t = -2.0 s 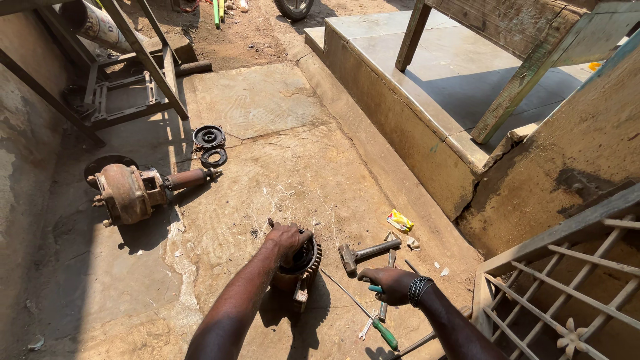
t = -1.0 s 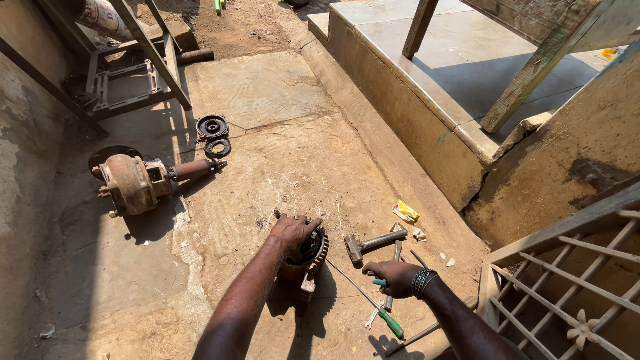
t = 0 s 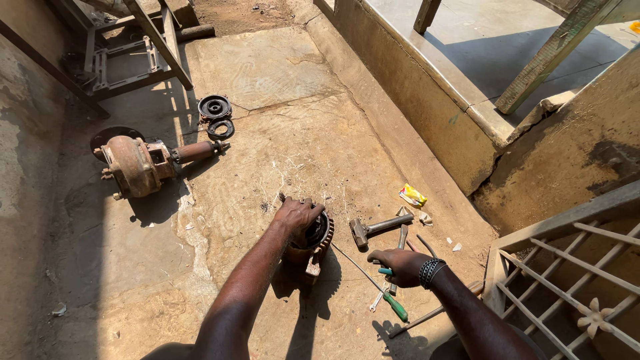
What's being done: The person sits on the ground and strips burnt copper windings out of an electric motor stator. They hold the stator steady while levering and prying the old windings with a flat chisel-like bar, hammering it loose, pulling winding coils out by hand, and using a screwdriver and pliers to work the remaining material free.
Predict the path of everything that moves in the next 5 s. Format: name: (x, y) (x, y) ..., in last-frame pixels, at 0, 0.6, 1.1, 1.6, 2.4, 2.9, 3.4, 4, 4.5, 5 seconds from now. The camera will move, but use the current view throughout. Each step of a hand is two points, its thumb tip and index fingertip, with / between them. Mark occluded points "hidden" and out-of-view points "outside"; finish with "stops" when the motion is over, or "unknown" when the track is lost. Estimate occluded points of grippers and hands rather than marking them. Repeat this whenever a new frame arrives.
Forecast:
finned electric motor stator: (309, 236) (308, 236) (298, 234) (306, 236) (311, 230) (316, 228) (316, 228) (314, 228) (313, 229) (316, 224)
teal-handled pliers: (385, 270) (378, 281) (381, 266) (383, 253) stops
long green-handled screwdriver: (374, 284) (374, 284) (374, 284) (369, 281) (377, 260) (382, 238) (366, 254) stops
left hand: (306, 219)/(318, 206) (301, 231)/(323, 213) (288, 234)/(312, 221) (293, 235)/(315, 220) (303, 227)/(323, 216) (308, 231)/(326, 212) (311, 239)/(327, 211) (305, 245)/(324, 213) (305, 241)/(324, 212) (305, 214)/(317, 203)
right hand: (386, 280)/(371, 261) (378, 292)/(369, 272) (383, 264)/(375, 244) (382, 302)/(380, 287) (389, 265)/(390, 264) (408, 243)/(400, 232) (396, 258)/(388, 249) (394, 263)/(385, 250) (393, 263)/(382, 252) (401, 258)/(388, 246)

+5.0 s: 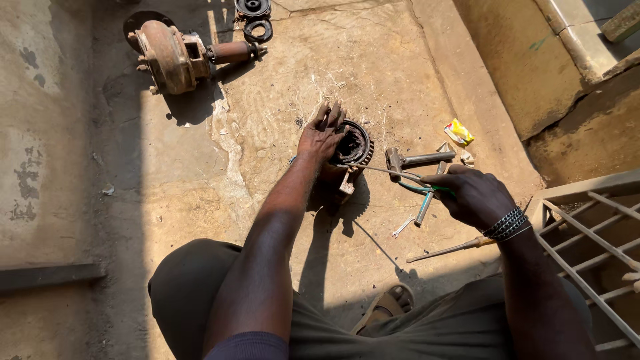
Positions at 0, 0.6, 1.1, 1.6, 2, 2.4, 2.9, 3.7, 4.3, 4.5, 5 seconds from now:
long green-handled screwdriver: (405, 177) (404, 174) (364, 189) (349, 188) (333, 218) (343, 207) (345, 205) (330, 208) (354, 177) (374, 179) (348, 204)
left hand: (338, 139)/(351, 129) (333, 138)/(349, 135) (332, 143)/(346, 140) (338, 146)/(340, 150) (337, 152)/(336, 155) (336, 151)/(335, 155) (328, 140)/(339, 134) (329, 164)/(327, 161) (319, 153)/(330, 146) (330, 160)/(341, 149) (349, 164)/(348, 159)
right hand: (435, 193)/(423, 180) (432, 193)/(420, 180) (370, 235)/(367, 211) (321, 221)/(347, 226) (304, 273)/(318, 269) (313, 255)/(330, 257) (311, 264)/(333, 261) (317, 241)/(325, 239) (347, 207)/(358, 202) (359, 188)/(369, 186) (326, 258)/(343, 249)

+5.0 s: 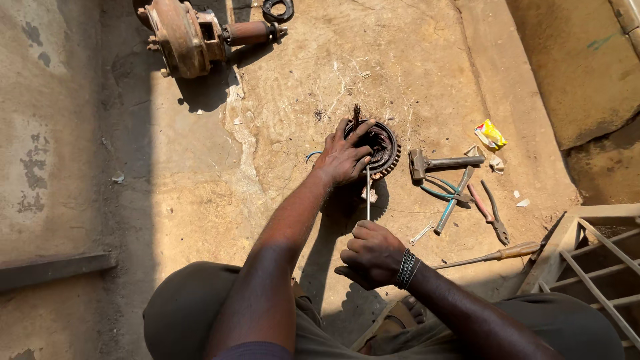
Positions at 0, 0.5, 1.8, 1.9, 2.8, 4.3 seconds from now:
finned electric motor stator: (370, 151) (374, 152) (370, 162) (372, 167) (374, 155) (359, 158)
long green-handled screwdriver: (368, 212) (430, 152) (381, 155) (353, 132) (399, 97) (468, 207)
left hand: (368, 161)/(367, 155) (367, 165)/(371, 132) (355, 150)/(354, 129) (357, 150)/(354, 134) (353, 140)/(348, 125) (343, 125)/(343, 121)
right hand: (340, 265)/(358, 256) (448, 123)/(446, 152) (376, 137)/(386, 154) (334, 137)/(351, 149) (394, 55)/(404, 85) (417, 220)/(424, 219)

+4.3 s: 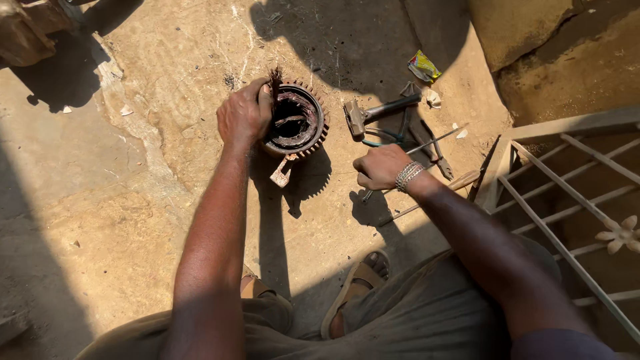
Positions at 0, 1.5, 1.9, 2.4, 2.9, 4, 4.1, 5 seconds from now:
finned electric motor stator: (292, 121) (291, 114) (292, 110) (281, 112) (280, 118) (277, 108) (277, 108) (274, 114)
teal-handled pliers: (385, 138) (380, 93) (355, 92) (331, 103) (328, 107) (351, 102) (356, 95) (351, 165)
long green-handled screwdriver: (412, 152) (427, 169) stops
left hand: (265, 88)/(264, 81) (295, 104)/(234, 87) (293, 106)/(247, 88) (289, 109)/(228, 111) (283, 121)/(231, 113) (288, 119)/(236, 90) (290, 105)/(227, 89) (287, 114)/(224, 100)
right hand: (366, 174)/(373, 170) (369, 92)/(371, 85) (355, 76)/(361, 64) (316, 92)/(318, 84) (319, 102)/(314, 91) (333, 97)/(329, 87) (341, 89)/(335, 78) (343, 137)/(356, 124)

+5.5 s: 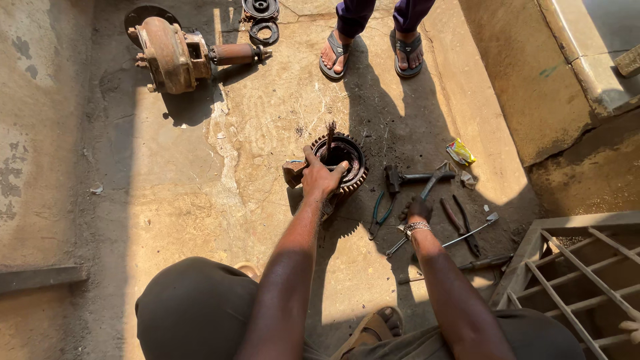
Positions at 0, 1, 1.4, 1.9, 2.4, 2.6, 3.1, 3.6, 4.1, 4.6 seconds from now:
teal-handled pliers: (379, 214) (379, 214) (379, 214) (379, 214) (379, 214) (379, 214) (383, 210) (396, 132) (368, 154) (367, 158)
flat blue steel chisel: (427, 190) (352, 203) (367, 192) (359, 200) (414, 233) (420, 222) stops
left hand: (346, 164)/(302, 146) (347, 161)/(307, 145) (345, 162)/(307, 146) (342, 161)/(304, 146) (340, 167)/(295, 148) (335, 170)/(292, 150) (332, 160)/(291, 137) (405, 113)/(401, 101) (382, 131)/(378, 124) (386, 142)/(384, 129)
right hand: (409, 196)/(407, 197) (356, 202)/(369, 183) (358, 198)/(372, 180) (356, 198)/(369, 181) (405, 233)/(414, 236) (397, 218)/(411, 207) (356, 205)/(369, 214) (397, 134)/(396, 132) (382, 182)/(388, 181) (377, 189)/(384, 191)

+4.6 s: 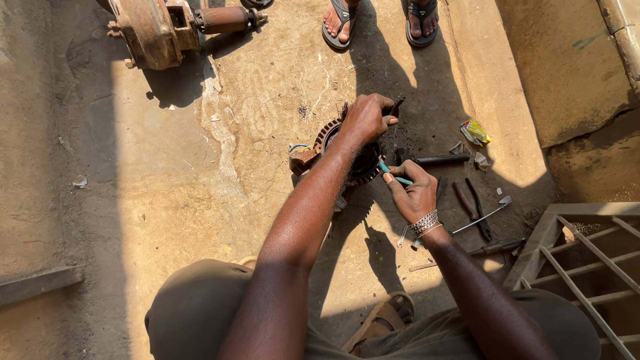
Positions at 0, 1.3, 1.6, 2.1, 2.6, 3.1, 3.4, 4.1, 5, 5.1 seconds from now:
teal-handled pliers: (387, 150) (391, 175) (389, 168) (400, 161) (402, 153) (401, 159) (403, 151) (405, 146) (384, 148) (385, 147)
left hand: (396, 121)/(393, 107) (419, 165)/(408, 123) (395, 201)/(404, 123) (385, 188)/(389, 137) (384, 160)/(381, 135) (327, 144)/(332, 131) (341, 143)/(332, 137) (336, 154)/(322, 123) (341, 136)/(330, 125) (341, 141)/(330, 125)
right hand: (387, 174)/(394, 176) (379, 169)/(398, 158) (381, 154)/(399, 126) (337, 157)/(356, 140) (342, 136)/(351, 133) (370, 134)/(362, 139) (393, 125)/(382, 129) (407, 119)/(409, 130) (375, 149)/(388, 117) (379, 141)/(398, 117)

